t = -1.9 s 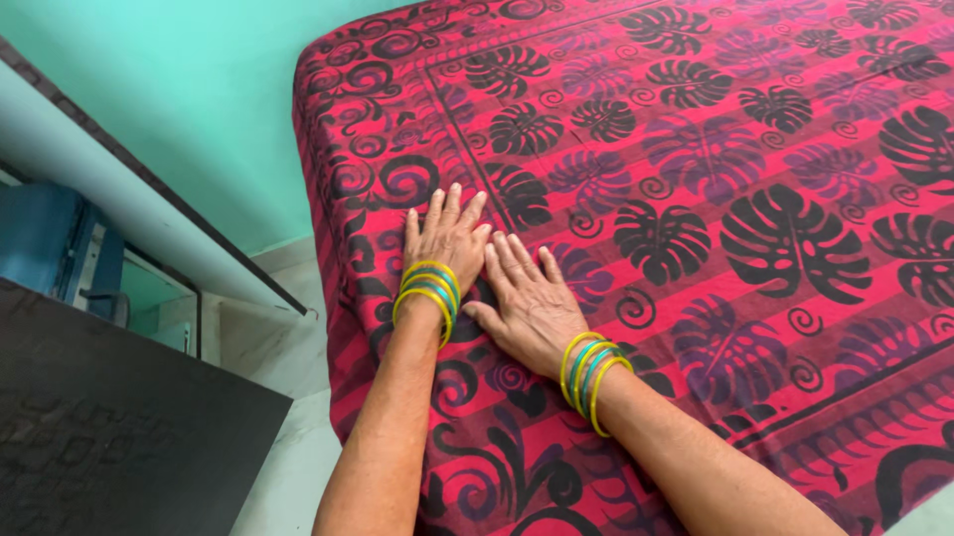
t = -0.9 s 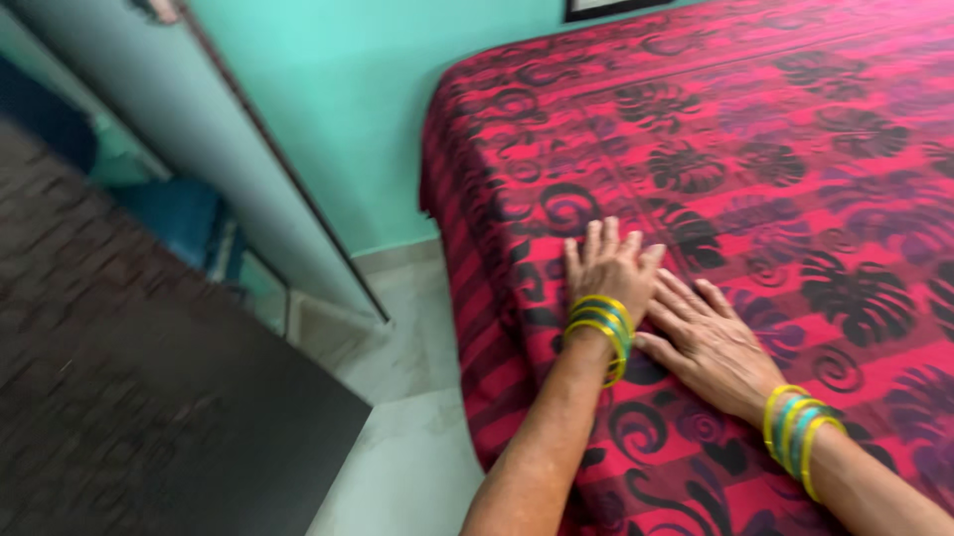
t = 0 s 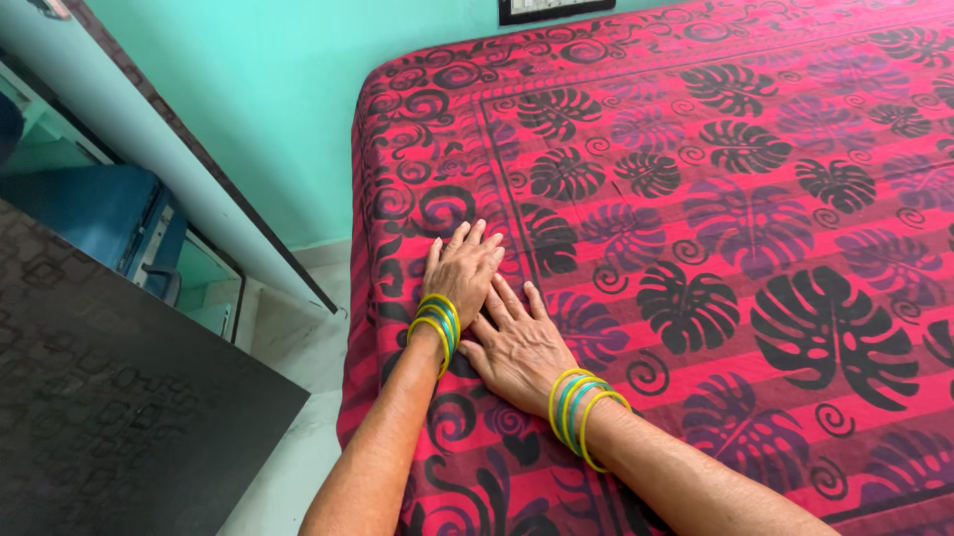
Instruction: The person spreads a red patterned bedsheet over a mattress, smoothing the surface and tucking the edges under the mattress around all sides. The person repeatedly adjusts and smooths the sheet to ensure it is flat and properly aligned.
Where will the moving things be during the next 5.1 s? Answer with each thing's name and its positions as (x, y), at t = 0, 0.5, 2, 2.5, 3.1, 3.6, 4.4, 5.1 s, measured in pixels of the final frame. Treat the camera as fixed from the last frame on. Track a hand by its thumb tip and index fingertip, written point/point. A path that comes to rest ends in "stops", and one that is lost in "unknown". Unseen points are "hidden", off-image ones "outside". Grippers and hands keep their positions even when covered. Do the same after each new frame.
red patterned bedsheet: (686, 246) (702, 238) (606, 266) (599, 262) (573, 247) (613, 251) (648, 274) (611, 228)
left hand: (498, 260)/(499, 236) (493, 259)/(492, 235) (454, 274)/(444, 231) (437, 268)/(429, 227) (442, 266)/(425, 220) (427, 244)/(414, 199) (425, 246)/(420, 200) (421, 245)/(413, 198)
right hand: (464, 349)/(461, 303) (464, 353)/(459, 303) (500, 310)/(490, 268) (460, 268)/(451, 236) (458, 234)/(455, 216) (436, 221)/(437, 181) (425, 227)/(434, 188) (422, 225)/(423, 185)

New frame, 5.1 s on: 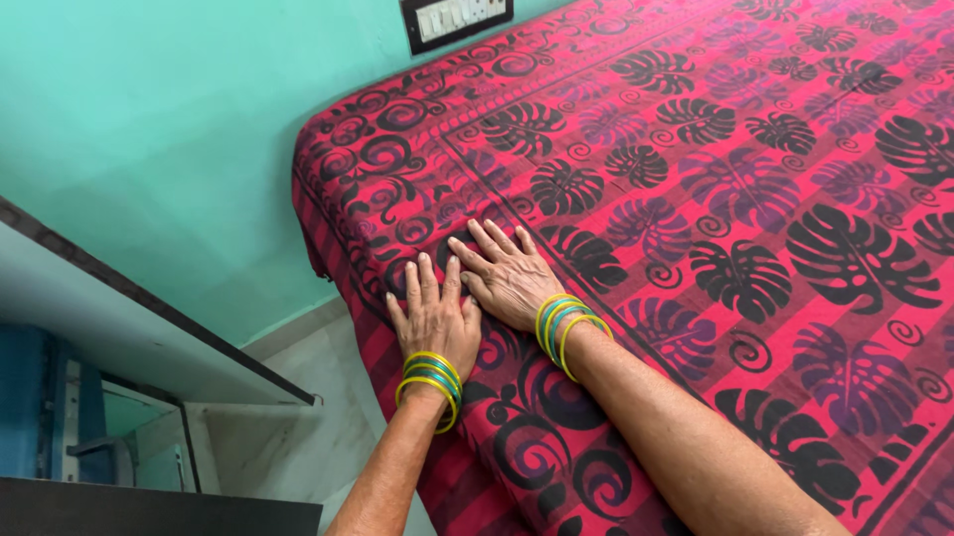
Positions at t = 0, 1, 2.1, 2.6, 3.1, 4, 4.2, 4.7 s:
red patterned bedsheet: (671, 238) (612, 233) (512, 203) (511, 191) (545, 205) (662, 210) (669, 186) (751, 159)
left hand: (472, 303)/(449, 256) (461, 295)/(436, 250) (437, 222)/(436, 187) (429, 240)/(440, 205) (447, 240)/(454, 201) (546, 231)/(562, 191) (572, 194)/(586, 157) (603, 164)/(620, 123)
right hand: (468, 283)/(454, 241) (462, 280)/(444, 241) (447, 272)/(439, 229) (441, 269)/(432, 227) (458, 265)/(449, 226) (564, 251)/(584, 201) (563, 246)/(576, 198) (574, 235)/(584, 196)

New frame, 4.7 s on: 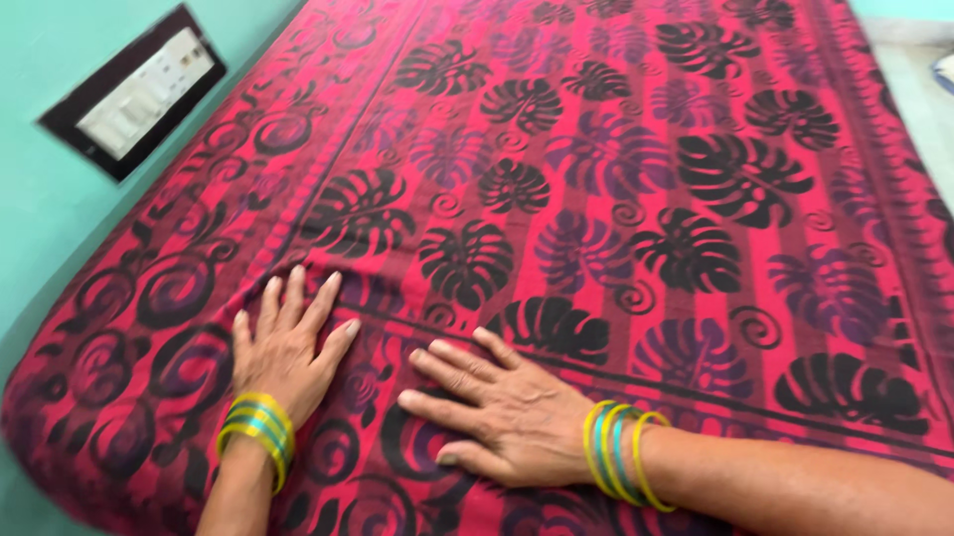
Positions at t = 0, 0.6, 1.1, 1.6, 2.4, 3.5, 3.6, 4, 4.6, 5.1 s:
red patterned bedsheet: (537, 238) (561, 245) (529, 299) (485, 431) (509, 385) (548, 382) (566, 394) (566, 384) (543, 355) (574, 335)
left hand: (351, 328)/(328, 272) (388, 317)/(367, 266) (357, 324)/(340, 273) outside outside outside outside outside outside outside
right hand: (443, 458)/(402, 398) (479, 433)/(444, 381) outside/(547, 493) outside outside outside outside outside outside outside

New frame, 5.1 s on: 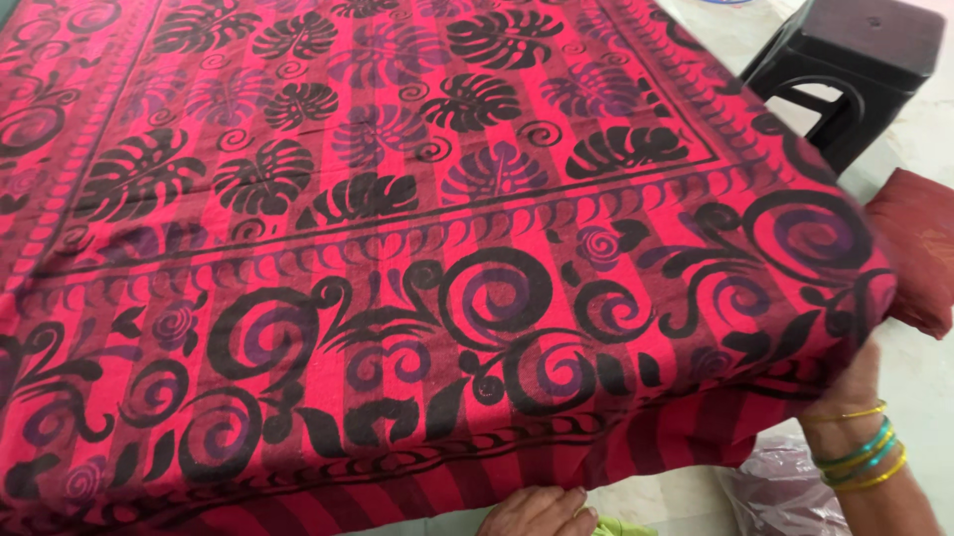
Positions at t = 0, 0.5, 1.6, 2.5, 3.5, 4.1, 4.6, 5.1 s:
red patterned bedsheet: (402, 231) (405, 219) (443, 247) (458, 291) (385, 301) (379, 297) (363, 279) (351, 277)
left hand: (588, 516)/(587, 505) (554, 432)/(558, 400) (515, 356)/(522, 319) (529, 364)/(533, 326) (441, 452)/(432, 426) (372, 440)/(372, 433) (421, 438)/(388, 424) (305, 460)/(313, 450)
right hand: (843, 293)/(797, 267) (845, 267)/(808, 239) (710, 372)/(687, 364) (566, 364)/(556, 341) (567, 375)/(558, 335) (571, 376)/(568, 335) (559, 339)/(550, 326) (598, 286)/(569, 303)

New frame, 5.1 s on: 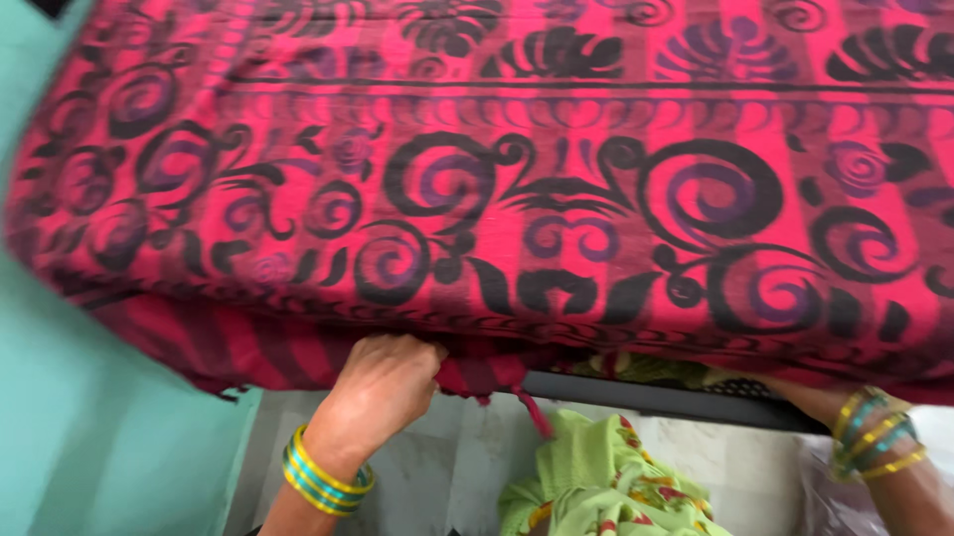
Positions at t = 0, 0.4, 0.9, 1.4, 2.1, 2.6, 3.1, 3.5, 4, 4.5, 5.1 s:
red patterned bedsheet: (522, 186) (496, 186) (460, 164) (359, 156) (343, 200) (311, 211) (343, 194) (326, 195) (301, 177) (264, 199) (276, 189)
left hand: (432, 368)/(441, 360) (440, 353)/(404, 368) (403, 352)/(386, 359) (337, 396)/(322, 410) (67, 394)/outside (69, 480)/(74, 469) (213, 484)/(195, 474) (90, 499)/(63, 489) (88, 433)/(80, 433) (7, 413)/(16, 411) (55, 526)/(28, 513)
right hand: (825, 294)/(759, 295) (693, 338)/(682, 323) (691, 424)/(656, 379) (261, 402)/(145, 375) (174, 427)/(22, 357) (175, 443)/(24, 385) (182, 445)/(42, 391) (181, 441)/(29, 419) (178, 426)/(88, 445) (85, 433)/(16, 385) (63, 433)/outside

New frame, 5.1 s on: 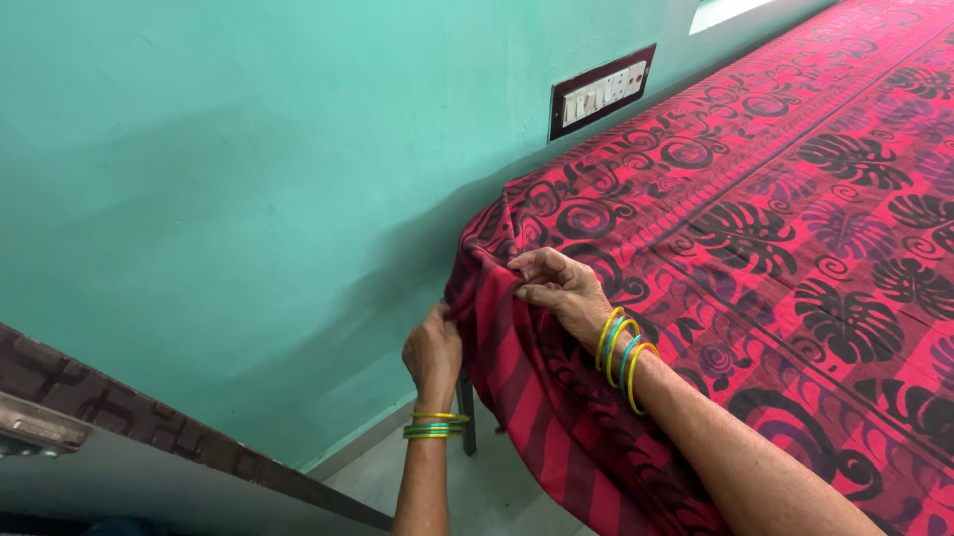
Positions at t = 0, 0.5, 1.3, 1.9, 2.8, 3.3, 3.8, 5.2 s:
red patterned bedsheet: (745, 275) (779, 266) (844, 266) (926, 309) outside (933, 245) (947, 275) outside
left hand: (446, 320)/(444, 303) (497, 297)/(489, 292) (499, 240)/(495, 243) (622, 253)/(616, 242) (576, 202)/(578, 199) (570, 213)/(570, 214) (599, 208)/(587, 219) (632, 389)/(620, 369)
right hand: (524, 294)/(516, 266) (542, 296)/(526, 266) (561, 369)/(526, 342) (667, 301)/(657, 262) (684, 260)/(682, 218) (685, 256)/(680, 215) (676, 248)/(674, 213) outside/(741, 531)

